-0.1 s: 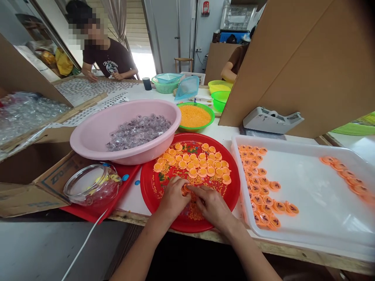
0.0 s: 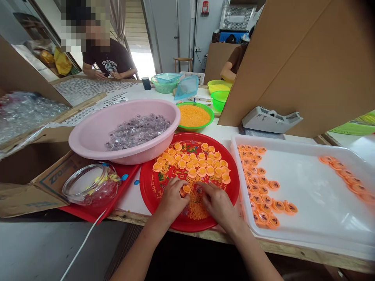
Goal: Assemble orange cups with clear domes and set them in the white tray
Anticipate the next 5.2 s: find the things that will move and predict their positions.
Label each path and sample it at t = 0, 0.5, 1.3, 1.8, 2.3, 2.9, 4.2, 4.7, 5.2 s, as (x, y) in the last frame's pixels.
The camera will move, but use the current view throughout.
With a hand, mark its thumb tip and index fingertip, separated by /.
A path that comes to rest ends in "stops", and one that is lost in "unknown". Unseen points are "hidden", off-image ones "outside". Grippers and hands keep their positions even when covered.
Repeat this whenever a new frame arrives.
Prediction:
orange cup: (186, 190) (185, 191) (190, 190) (191, 191) (189, 192) (189, 194) (197, 192) (226, 187) (246, 191)
orange cup: (192, 173) (192, 173) (192, 173) (192, 173) (192, 173) (192, 173) (192, 173) (192, 173) (202, 169)
clear plastic dome: hidden hidden (200, 191) (199, 191) (198, 192) (198, 193) (198, 190) (227, 184) (246, 189)
left hand: (184, 193)/(189, 185) (183, 196)/(189, 188) (194, 195)/(191, 184) (191, 190)/(191, 184) (193, 190)/(191, 186) (193, 190)/(193, 187) (198, 199)/(196, 187) (208, 197)/(205, 183) (201, 172)/(202, 170)
right hand: (205, 194)/(195, 183) (204, 193)/(197, 184) (203, 193)/(204, 189) (204, 193)/(203, 184) (204, 191)/(206, 189) (202, 194)/(205, 191) (197, 195)/(198, 188) (230, 190)/(229, 185) unknown

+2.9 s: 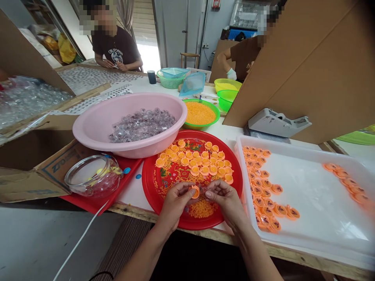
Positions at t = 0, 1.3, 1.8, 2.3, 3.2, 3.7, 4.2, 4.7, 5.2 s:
orange cup: (195, 192) (201, 192) (223, 187) (249, 193) (291, 203) stops
orange cup: (195, 171) (195, 171) (195, 171) (205, 167) (185, 193) (171, 184) (179, 189) (172, 182) (185, 189)
clear plastic dome: (203, 191) (202, 189) (224, 185) (250, 191) (292, 202) stops
clear plastic dome: hidden hidden hidden hidden hidden hidden hidden (183, 195) (198, 189)
left hand: (197, 189)/(196, 185) (201, 198)/(200, 185) (212, 196)/(209, 182) (204, 171)/(206, 168) (186, 197)/(189, 194) (174, 181)/(176, 177) (179, 185)/(181, 182) (172, 178)/(172, 177) (187, 185)/(187, 182)
right hand: (206, 193)/(209, 190) (201, 194)/(201, 186) (235, 191)/(234, 186) unknown

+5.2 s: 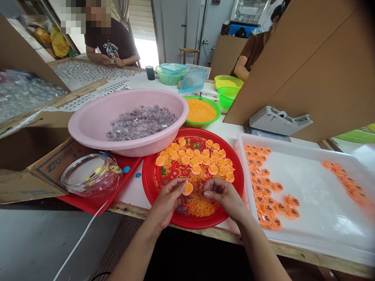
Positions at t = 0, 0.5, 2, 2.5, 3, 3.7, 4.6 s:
orange cup: (187, 188) (202, 199) (201, 192) (321, 216) (311, 222) stops
orange cup: (196, 169) (196, 169) (196, 169) (196, 169) (196, 169) (200, 170) (194, 189)
clear plastic dome: (201, 188) (202, 194) (201, 190) (322, 214) (312, 220) stops
left hand: (189, 184)/(189, 181) (204, 191)/(206, 187) (204, 197)/(201, 187) (186, 186)/(186, 182) (191, 182)/(196, 180) (198, 173)/(203, 167) (190, 193)/(197, 186)
right hand: (203, 193)/(207, 191) (202, 196)/(206, 194) (205, 197)/(204, 191) (311, 205)/(319, 212) unknown

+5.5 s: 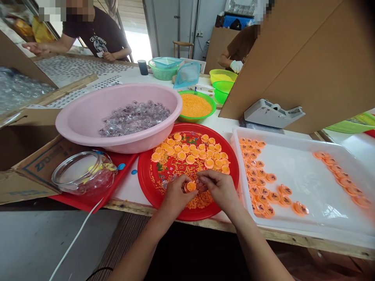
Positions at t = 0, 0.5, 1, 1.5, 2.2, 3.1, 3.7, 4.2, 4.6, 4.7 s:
orange cup: (191, 187) (184, 183) (181, 183) (189, 186) (195, 188) (197, 193) (192, 184) (193, 181) (198, 178) (198, 178)
clear plastic dome: hidden hidden (196, 184) (198, 184) (198, 185) (198, 190) (192, 182) (193, 180) (194, 177) (193, 177)
left hand: (194, 190)/(192, 186) (189, 186)/(187, 175) (188, 182)/(186, 175) (193, 186)/(191, 180) (195, 182)/(198, 181) (200, 189)/(204, 185) (197, 190)/(196, 179) (193, 187)/(191, 179) (194, 180)/(187, 173) (194, 180)/(188, 173)
right hand: (203, 178)/(196, 177) (202, 183)/(199, 184) (198, 187)/(198, 184) (200, 187)/(200, 183) (200, 189)/(203, 187) (199, 190)/(202, 191) (199, 189)/(197, 187) (197, 187)/(196, 182) (191, 190)/(192, 175) (190, 187)/(192, 176)

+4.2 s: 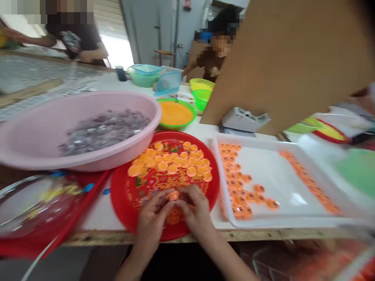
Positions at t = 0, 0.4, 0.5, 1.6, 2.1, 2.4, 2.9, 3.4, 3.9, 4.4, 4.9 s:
orange cup: (173, 195) (179, 191) (179, 191) (177, 196) (194, 194) (266, 169) (256, 181) stops
orange cup: (172, 169) (172, 169) (172, 169) (172, 169) (172, 169) (172, 169) (172, 169) (169, 179) (171, 196) (171, 201) (170, 199)
clear plastic dome: (173, 194) (175, 189) (174, 190) (176, 193) (188, 192) (267, 168) (257, 180) stops
left hand: (175, 201)/(172, 192) (175, 193)/(169, 186) (175, 192)/(170, 186) (176, 197)/(171, 197) (190, 200)/(183, 192) (177, 193)/(176, 188) (170, 174)/(173, 167) (165, 180)/(172, 175) (169, 200)/(173, 189) (169, 206)/(174, 197) (174, 204)/(171, 194)
right hand: (178, 200)/(177, 195) (173, 203)/(173, 187) (172, 201)/(174, 189) (178, 202)/(179, 195) (189, 199)/(188, 191) (255, 166)/(258, 168) (199, 192)/(191, 195) (177, 198)/(172, 196) (178, 190)/(178, 186) (181, 189)/(178, 188) (190, 194)/(187, 196)

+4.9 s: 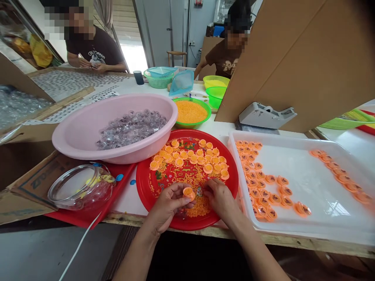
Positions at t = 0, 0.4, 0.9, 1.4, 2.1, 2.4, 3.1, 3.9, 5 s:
clear plastic dome: hidden hidden hidden hidden (199, 188) (199, 190) (194, 197) (203, 186) (194, 189)
left hand: (193, 197)/(190, 188) (195, 203)/(192, 195) (188, 188)/(186, 184) (188, 189)/(187, 186) (190, 189)/(189, 186) (192, 192)/(192, 185) (190, 187)/(190, 181) (189, 186)/(187, 184) (199, 195)/(198, 184)
right hand: (207, 189)/(204, 191) (205, 184)/(202, 182) (204, 192)/(199, 190) (204, 198)/(199, 195) (199, 189)/(202, 183) (200, 190)/(203, 185) (194, 199)/(197, 198) (205, 184)/(208, 185) (197, 191)/(201, 191)

